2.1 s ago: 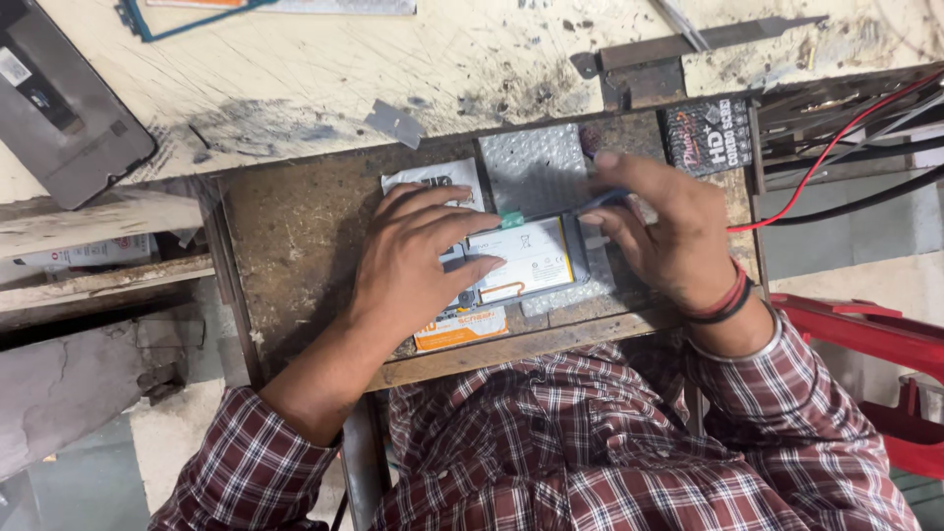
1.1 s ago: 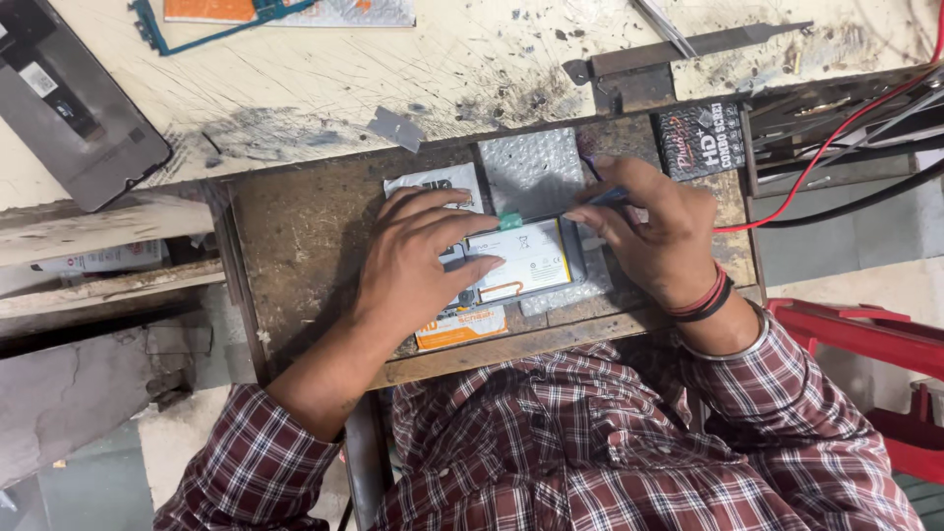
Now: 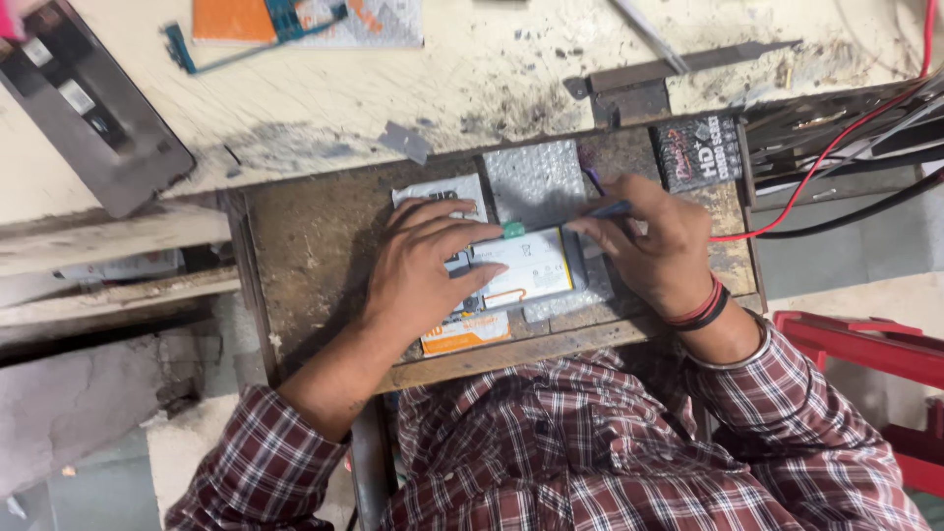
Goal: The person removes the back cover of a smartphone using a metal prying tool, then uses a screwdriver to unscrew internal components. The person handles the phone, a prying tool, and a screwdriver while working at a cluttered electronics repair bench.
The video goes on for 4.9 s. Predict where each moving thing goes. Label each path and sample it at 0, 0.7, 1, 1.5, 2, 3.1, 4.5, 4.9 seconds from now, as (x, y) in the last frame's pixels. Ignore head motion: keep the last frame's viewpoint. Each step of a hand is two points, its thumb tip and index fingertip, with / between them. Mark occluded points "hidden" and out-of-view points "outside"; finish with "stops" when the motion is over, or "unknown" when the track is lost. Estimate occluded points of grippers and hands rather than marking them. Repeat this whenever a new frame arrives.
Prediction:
blue precision screwdriver: (605, 211) (652, 27) (635, 17) (573, 176) (559, 203) (544, 228) (609, 227) (618, 221)
left hand: (500, 271)/(494, 231) (500, 270)/(494, 231) (501, 268)/(495, 230) (499, 251)/(493, 216) (498, 248)/(490, 236) (506, 265)/(494, 225) (504, 274)/(496, 234) (504, 272)/(497, 234)
right hand: (578, 221)/(595, 201) (617, 36)/outside (602, 17)/outside (549, 185)/(599, 130) (536, 210)/(587, 162) (534, 239)/(569, 195) (593, 237)/(612, 197) (596, 234)/(619, 190)

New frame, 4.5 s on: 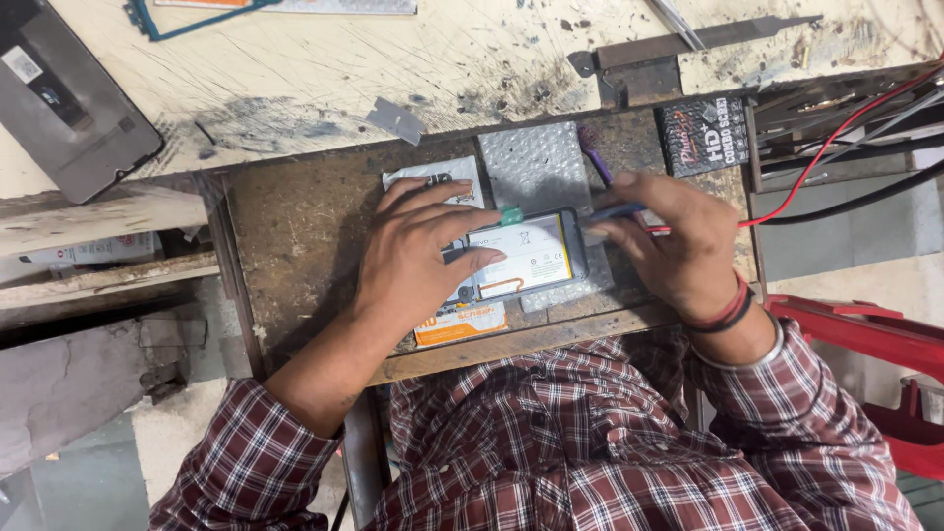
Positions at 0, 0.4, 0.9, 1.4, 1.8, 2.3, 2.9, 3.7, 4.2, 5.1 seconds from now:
blue precision screwdriver: (612, 212) (621, 207) (619, 205) (614, 211) (614, 209) (618, 208) (618, 203) (687, 104) (709, 42) (577, 190)
left hand: (500, 260)/(493, 219) (501, 259)/(494, 219) (499, 258)/(492, 220) (500, 257)/(493, 219) (500, 257)/(493, 220) (500, 255)/(493, 218) (499, 255)/(492, 218) (500, 254)/(493, 217) (501, 251)/(496, 215) (500, 237)/(490, 226)
right hand: (594, 223)/(617, 181) (597, 219)/(623, 174) (592, 215)/(620, 172) (588, 223)/(603, 193) (584, 221)/(604, 192) (590, 216)/(622, 181) (591, 216)/(613, 186) (635, 117)/(722, 64) (660, 51)/(760, 3) (556, 200)/(612, 154)

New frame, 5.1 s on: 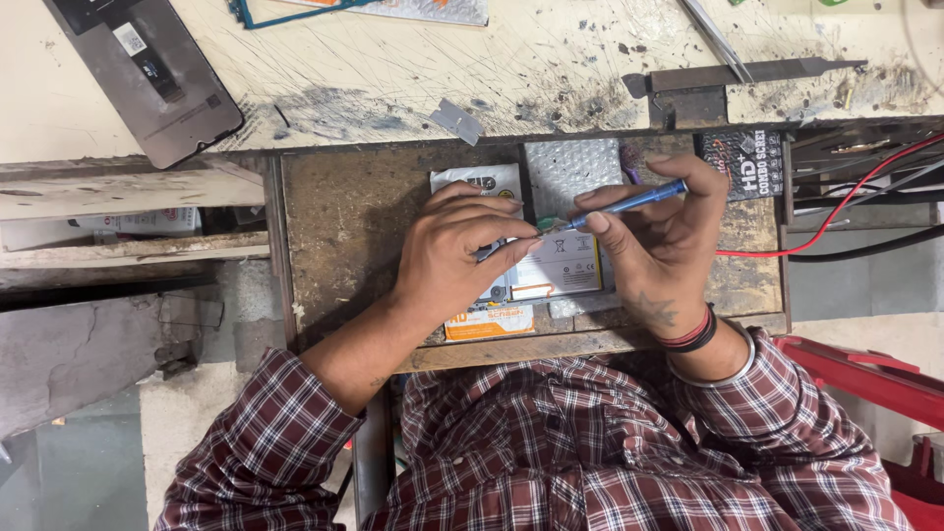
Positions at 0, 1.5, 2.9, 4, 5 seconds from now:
blue precision screwdriver: (617, 207) (544, 257) (512, 272) stops
left hand: (535, 245)/(526, 234) (509, 224)/(506, 198) stops
right hand: (594, 215)/(655, 175) (529, 276)/(550, 229) (530, 285)/(517, 265) (516, 285)/(509, 258) (510, 286)/(508, 253)

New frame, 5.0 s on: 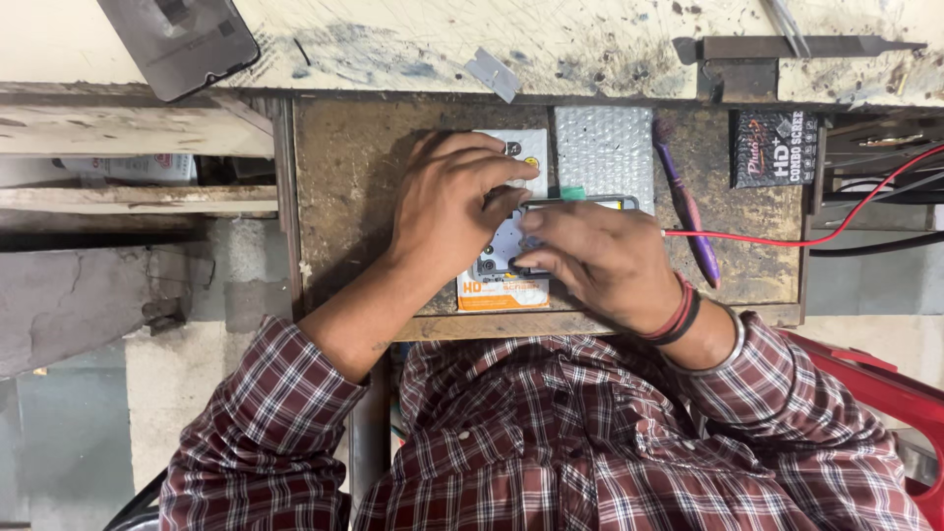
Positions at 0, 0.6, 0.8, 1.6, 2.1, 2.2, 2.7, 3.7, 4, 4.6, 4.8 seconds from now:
blue precision screwdriver: (528, 242) (526, 248) (525, 242) outside outside outside outside (607, 166) (596, 178) (590, 187) (572, 184)
left hand: (522, 198)/(529, 172) (521, 197)/(525, 174) (519, 198)/(524, 174) (522, 194)/(524, 173) (523, 195)/(525, 174) (522, 192)/(525, 173) (523, 191)/(526, 170) (534, 200)/(521, 184) (534, 201)/(520, 182) (515, 183)/(507, 158) (517, 189)/(510, 167)
right hand: (527, 258)/(531, 223) (519, 261)/(530, 229) (519, 263)/(528, 229) (759, 7)/outside outside outside outside (580, 170)/(642, 123) (571, 182)/(629, 140) (570, 192)/(619, 134) (553, 189)/(592, 136)

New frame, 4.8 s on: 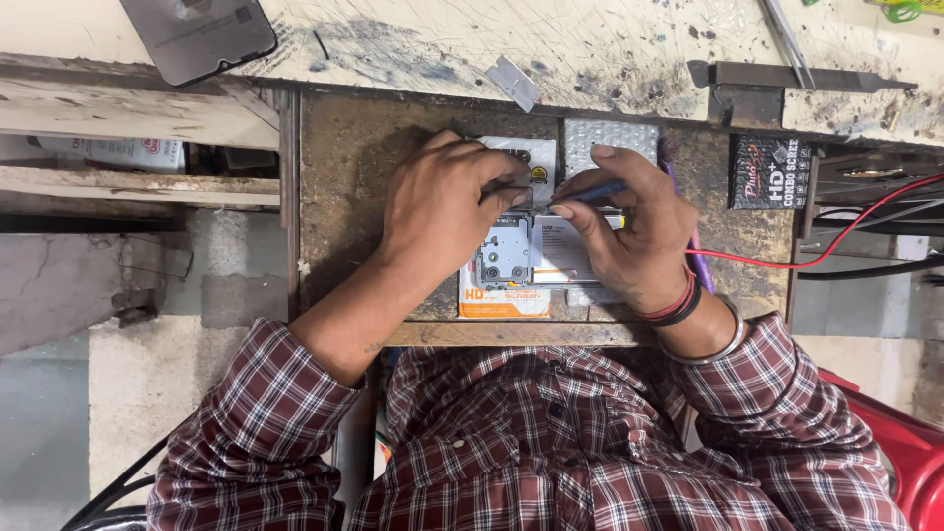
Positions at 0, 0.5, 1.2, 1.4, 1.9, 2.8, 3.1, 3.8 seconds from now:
blue precision screwdriver: (578, 198) (549, 214) (528, 207) (525, 212) (527, 206) (520, 203) (529, 200) outside
right hand: (558, 201)/(602, 152) (548, 222)/(557, 186) (535, 220)/(541, 186) (532, 223)/(535, 183) (529, 222)/(536, 174) (526, 219)/(529, 178) (527, 218)/(530, 169) outside

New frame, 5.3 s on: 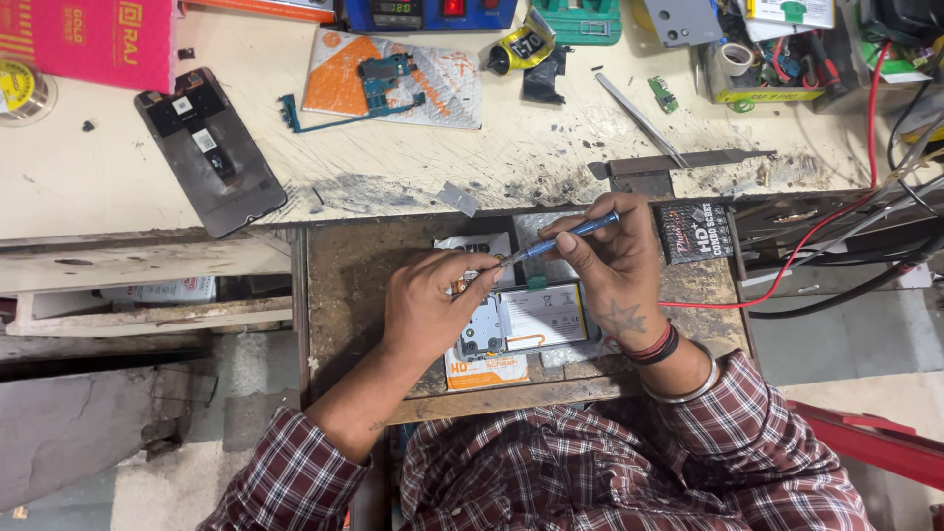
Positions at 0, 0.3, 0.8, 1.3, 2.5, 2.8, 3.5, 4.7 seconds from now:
blue precision screwdriver: (561, 239) (562, 239) (557, 252) (586, 254) (514, 348) (514, 365) hidden hidden
left hand: (497, 274)/(489, 261) (494, 274)/(488, 258) (495, 276)/(486, 265) (501, 288)/(487, 248) (509, 299)/(499, 260) (506, 300)/(498, 264) (504, 293)/(497, 260) (505, 288)/(495, 257)
right hand: (564, 236)/(591, 216) (564, 240)/(592, 220) (557, 252)/(587, 230) (572, 257)/(611, 219) (530, 378)/(519, 364) (528, 381)/(510, 376) (522, 368)/(510, 360) (525, 355)/(508, 332)

